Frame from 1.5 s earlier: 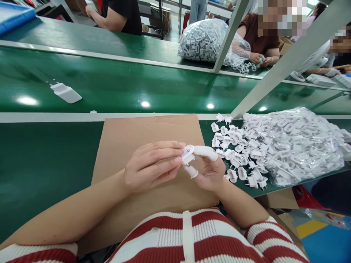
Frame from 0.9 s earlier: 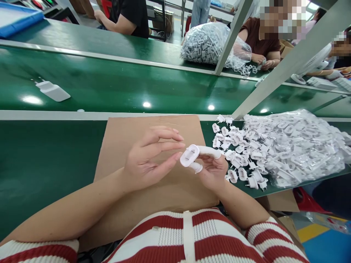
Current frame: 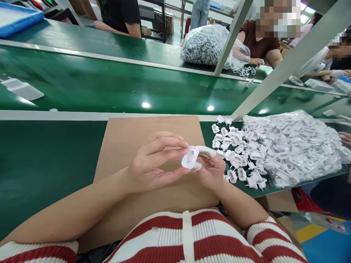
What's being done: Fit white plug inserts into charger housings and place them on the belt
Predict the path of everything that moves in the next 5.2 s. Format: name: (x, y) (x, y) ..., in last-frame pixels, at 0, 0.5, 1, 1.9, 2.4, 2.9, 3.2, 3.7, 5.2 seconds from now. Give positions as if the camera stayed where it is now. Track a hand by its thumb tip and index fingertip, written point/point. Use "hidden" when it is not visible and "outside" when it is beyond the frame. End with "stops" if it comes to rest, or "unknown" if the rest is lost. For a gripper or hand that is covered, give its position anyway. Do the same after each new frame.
white two-pin plug insert: (190, 158) (188, 160) (184, 163) (185, 156) (186, 148) (184, 146) (183, 147) (183, 145) (182, 148)
left hand: (189, 167)/(194, 155) (184, 169)/(190, 158) (181, 165)/(189, 159) (180, 159)/(188, 153) (181, 149)/(187, 145) (184, 147)/(186, 150) (184, 147)/(184, 148) (183, 145)/(181, 148) (186, 159)/(186, 155)
right hand: (189, 166)/(195, 150) (189, 168)/(192, 151) (186, 173)/(190, 154) (189, 164)/(189, 150) (191, 152)/(192, 143) (187, 148)/(191, 143) (185, 149)/(190, 148) (189, 148)/(187, 143) (191, 150)/(186, 145)

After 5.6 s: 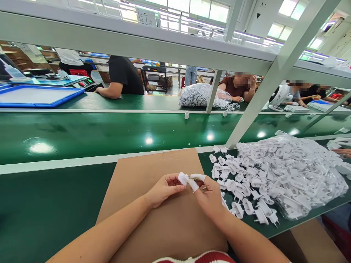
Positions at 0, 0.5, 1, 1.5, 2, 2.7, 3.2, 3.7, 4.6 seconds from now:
left hand: (187, 187)/(189, 183) (186, 186)/(187, 185) (184, 185)/(184, 187) (181, 184)/(184, 186) (183, 185)/(183, 187) (183, 185)/(183, 187) (183, 186)/(184, 187) (182, 187)/(185, 185) (183, 184)/(184, 178)
right hand: (191, 182)/(189, 178) (190, 186)/(187, 181) (191, 186)/(188, 184) (191, 186)/(188, 183) (190, 187)/(187, 184) (190, 188)/(186, 185) (190, 188)/(186, 185) (191, 187)/(187, 183) (187, 187)/(185, 179)

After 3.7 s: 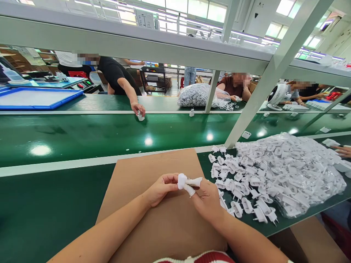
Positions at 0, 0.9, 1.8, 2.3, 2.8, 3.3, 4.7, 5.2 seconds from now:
white two-pin plug insert: (182, 180) (183, 181) (183, 181) (183, 182) (183, 181) (185, 180) (189, 183) (184, 183)
white charger housing: (246, 134) (246, 134) (246, 134) (246, 134) (246, 134) (246, 134) (184, 170) (177, 187)
left hand: (181, 187)/(184, 185) (182, 184)/(183, 178) (182, 185)/(183, 179) (182, 185)/(183, 179) (183, 185)/(184, 179) (178, 172)/(181, 176) (183, 168)/(181, 164) (186, 191)/(183, 185)
right hand: (190, 187)/(186, 183) (186, 187)/(183, 179) (187, 187)/(184, 180) (187, 187)/(183, 180) (187, 187)/(183, 180) (190, 184)/(186, 178) (191, 183)/(188, 179) (190, 182)/(185, 175)

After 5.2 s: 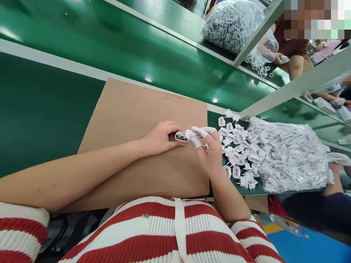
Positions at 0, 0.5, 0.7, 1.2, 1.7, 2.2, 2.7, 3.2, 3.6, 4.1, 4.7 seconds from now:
white two-pin plug insert: (189, 135) (178, 135) (179, 135) (177, 135) (177, 135) (178, 136) (181, 147) (187, 142) (188, 146) (186, 146) (178, 147)
white charger housing: (182, 137) (172, 136) (173, 137) (172, 136) (173, 136) (173, 137) (179, 139) (181, 143) (182, 146) (181, 147) (176, 151)
left hand: (186, 144)/(184, 137) (185, 142)/(183, 138) (185, 142)/(183, 138) (185, 141)/(181, 139) (184, 141)/(181, 139) (185, 142)/(181, 139) (179, 139)/(184, 134) (180, 150)/(188, 138) (180, 148)/(188, 142) (179, 145)/(188, 143) (174, 136)/(185, 147)
right hand: (196, 137)/(193, 127) (185, 138)/(181, 129) (187, 138)/(182, 129) (186, 137)/(180, 129) (186, 137)/(179, 129) (187, 137)/(180, 131) (188, 142)/(186, 128) (187, 151)/(192, 139) (187, 155)/(192, 144) (185, 154)/(191, 143) (177, 157)/(187, 145)

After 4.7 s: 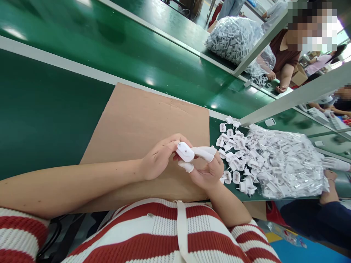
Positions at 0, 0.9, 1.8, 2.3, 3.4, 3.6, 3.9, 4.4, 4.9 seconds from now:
white two-pin plug insert: (184, 151) (180, 164) (190, 147) (223, 137) (224, 141) (219, 122) (187, 82) (206, 72) (206, 72)
white charger housing: (183, 155) (185, 156) (188, 150) (218, 150) (222, 148) (219, 129) (186, 87) (207, 82) (207, 82)
white two-pin plug insert: hidden hidden hidden hidden (218, 132) (216, 130) (192, 141) (181, 156) (180, 158)
white charger housing: (270, 122) (270, 122) (270, 122) (270, 122) (270, 122) (270, 122) (270, 122) (270, 122) (249, 106)
left hand: (181, 141)/(190, 151) (176, 149)/(194, 148) (180, 135)/(189, 141) (186, 145)/(189, 134) (189, 135)/(181, 126) (187, 116)/(181, 108) (169, 85)/(164, 78) (196, 92)/(195, 75) (220, 107)/(217, 98)
right hand: (183, 161)/(194, 150) (189, 157)/(191, 151) (187, 153)/(192, 142) (188, 147)/(193, 133) (221, 140)/(216, 132) (221, 138)/(218, 126) (197, 148)/(192, 142) (183, 158)/(182, 153) (180, 164)/(179, 156)

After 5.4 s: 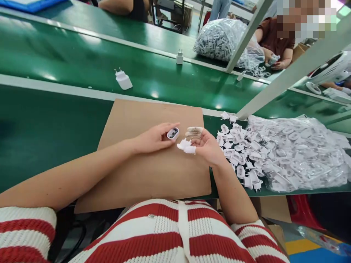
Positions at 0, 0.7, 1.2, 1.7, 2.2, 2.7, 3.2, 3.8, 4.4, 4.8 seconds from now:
white two-pin plug insert: (184, 145) (169, 143) (169, 143) (170, 144) (173, 142) (171, 143) (170, 144) (170, 137) (167, 124) (159, 111)
white charger housing: (173, 134) (165, 144) (167, 145) (166, 145) (161, 144) (169, 145) (172, 148) (175, 149) (162, 132) (154, 108)
left hand: (175, 142)/(181, 125) (176, 149)/(177, 147) (176, 149)/(176, 147) (176, 150)/(176, 149) (174, 147)/(176, 145) (164, 140)/(179, 135) (162, 140)/(177, 137) (164, 138)/(177, 147) (164, 128)/(176, 129) (166, 117)/(163, 111)
right hand: (184, 150)/(188, 134) (175, 143)/(174, 140) (177, 142)/(174, 141) (181, 142)/(174, 142) (172, 145)/(176, 130) (175, 146)/(170, 136) (173, 151)/(175, 134) (175, 150)/(178, 135) (193, 134)/(185, 129) (197, 132)/(189, 130)

